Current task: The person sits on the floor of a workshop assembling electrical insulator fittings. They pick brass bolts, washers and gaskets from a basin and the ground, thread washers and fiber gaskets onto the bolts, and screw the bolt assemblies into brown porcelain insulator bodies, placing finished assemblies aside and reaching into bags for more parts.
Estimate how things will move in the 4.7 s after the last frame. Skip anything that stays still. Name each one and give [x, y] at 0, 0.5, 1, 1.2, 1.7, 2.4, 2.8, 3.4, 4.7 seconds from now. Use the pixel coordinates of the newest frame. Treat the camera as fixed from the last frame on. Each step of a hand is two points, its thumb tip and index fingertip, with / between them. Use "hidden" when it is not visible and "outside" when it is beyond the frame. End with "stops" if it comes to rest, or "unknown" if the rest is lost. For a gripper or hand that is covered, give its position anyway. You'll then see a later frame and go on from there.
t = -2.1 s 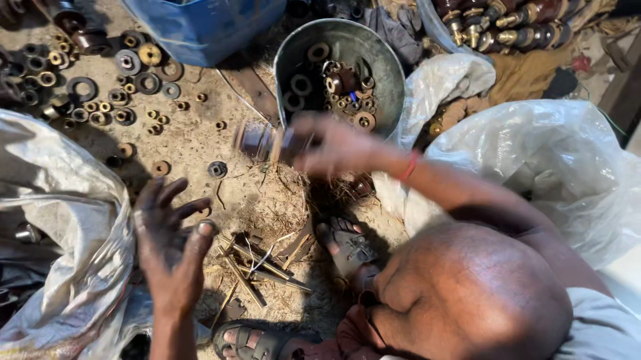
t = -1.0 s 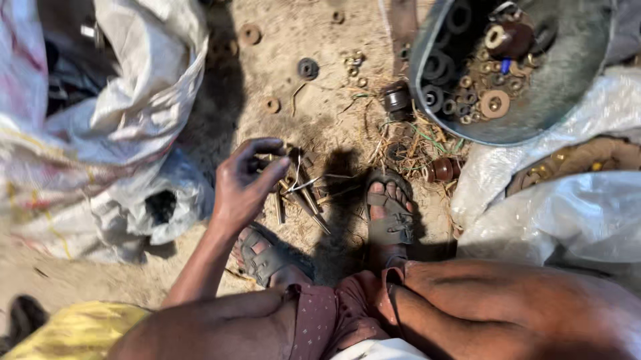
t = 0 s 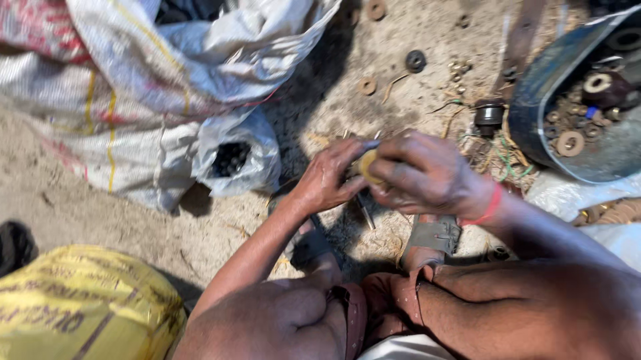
dark green basin of washers: [591, 98] [591, 98] [591, 98] [591, 98] [591, 114] [579, 106] [279, 155] [313, 149] [364, 138]
long brass bolt with collar: [371, 167] [333, 98] [336, 99] [336, 99] [336, 99] [336, 99] hidden hidden hidden
left hand: [370, 179]/[371, 143] [326, 131]/[317, 98] [280, 187]/[285, 147] [305, 189]/[310, 148] [311, 177]/[309, 149] [438, 107]/[415, 100] [219, 156]/[202, 160] [258, 152]/[212, 148] [505, 148]/[509, 133]
right hand: [383, 179]/[387, 166] [386, 151]/[388, 127] [620, 123]/[616, 110] [561, 123]/[559, 106] [539, 153]/[546, 126] outside [426, 186]/[417, 162] [505, 106]/[516, 99] [518, 141]/[519, 138]

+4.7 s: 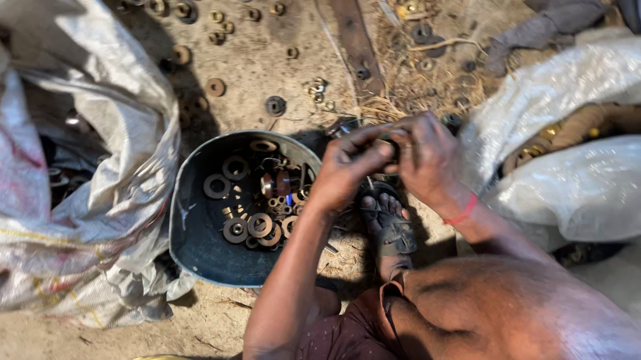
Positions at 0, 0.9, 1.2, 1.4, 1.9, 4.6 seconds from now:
handful of metal washers: [386, 150] [356, 153] [364, 151] [369, 150] [381, 147] [369, 146]
tangle of straw and twine: [386, 105] [386, 105] [402, 111] [400, 105] stops
left hand: [386, 150]/[388, 131] [357, 134]/[368, 135] [384, 139]/[388, 134] [399, 137]/[406, 127] [389, 133]/[391, 131] [364, 117]/[386, 118]
right hand: [399, 135]/[398, 131] [434, 118]/[429, 96] [441, 108]/[445, 93] [438, 123]/[447, 108] [447, 98]/[458, 92] [430, 9]/[432, 7]

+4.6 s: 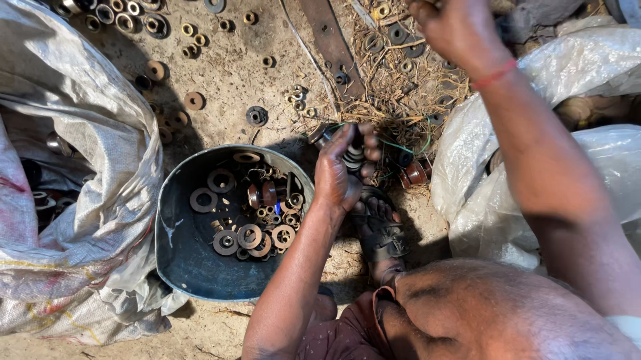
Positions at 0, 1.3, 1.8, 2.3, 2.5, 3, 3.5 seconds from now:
handful of metal washers: [353, 153] [335, 162] [351, 160] [346, 161] [348, 164] [341, 159] [345, 158]
left hand: [345, 124]/[368, 124] [330, 134]/[333, 146] [353, 138]/[361, 134] [350, 140]/[358, 136] [350, 140]/[359, 138] [332, 130]/[354, 129] [333, 135]/[354, 138]

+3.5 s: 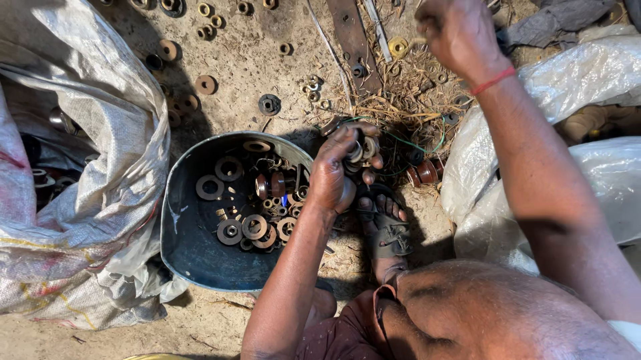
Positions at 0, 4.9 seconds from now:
handful of metal washers: [360, 153] [342, 155]
left hand: [349, 129]/[370, 133] [314, 131]/[344, 127]
right hand: [410, 25]/[416, 19] [347, 149]/[350, 130]

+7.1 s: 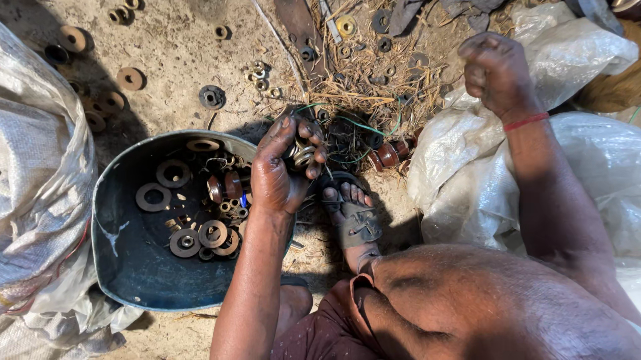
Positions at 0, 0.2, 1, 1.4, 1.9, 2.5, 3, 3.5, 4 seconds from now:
translucent white plastic sack: [546, 70] [546, 70] [546, 70] [546, 70] [546, 70] [546, 70] [546, 70] [520, 97] [468, 122]
right hand: [459, 56]/[450, 57] [416, 110]/[421, 80] [449, 79]/[465, 52] [433, 77]/[446, 59] [441, 71]/[447, 48] [436, 82]/[442, 75] [404, 103]/[409, 82] [449, 133]/[453, 113] [425, 133]/[423, 115]

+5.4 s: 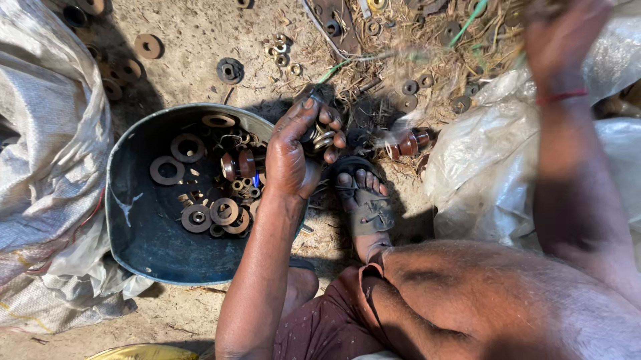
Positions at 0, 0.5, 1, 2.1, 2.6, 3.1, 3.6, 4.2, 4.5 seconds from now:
dark green basin of washers: [202, 194] [202, 194] [202, 194] [219, 183] outside [396, 30] stops
long brass bolt with collar: hidden hidden hidden hidden [236, 201] [236, 201] [236, 201] [176, 218] [240, 186]
handful of metal washers: [320, 137] [272, 130] [167, 109] [53, 140] [118, 113] [165, 94] stops
tangle of straw and twine: [481, 40] [529, 40] [494, 32] [494, 32] hidden hidden hidden hidden hidden
left hand: [307, 102]/[322, 116] [248, 96]/[265, 111] [117, 95]/[140, 78] [42, 104]/[47, 92] [188, 85]/[181, 70] [136, 145]/[136, 124] [249, 269]/[246, 268] [202, 180]/[223, 192] [212, 194]/[221, 191]
right hand: [501, 14]/outside [591, 40]/[602, 28] [513, 49]/[509, 42] [313, 153]/[313, 148] [482, 76]/[465, 61] [458, 71]/[448, 52] [252, 170]/[244, 173] [221, 193]/[216, 181] [258, 162]/[257, 155]

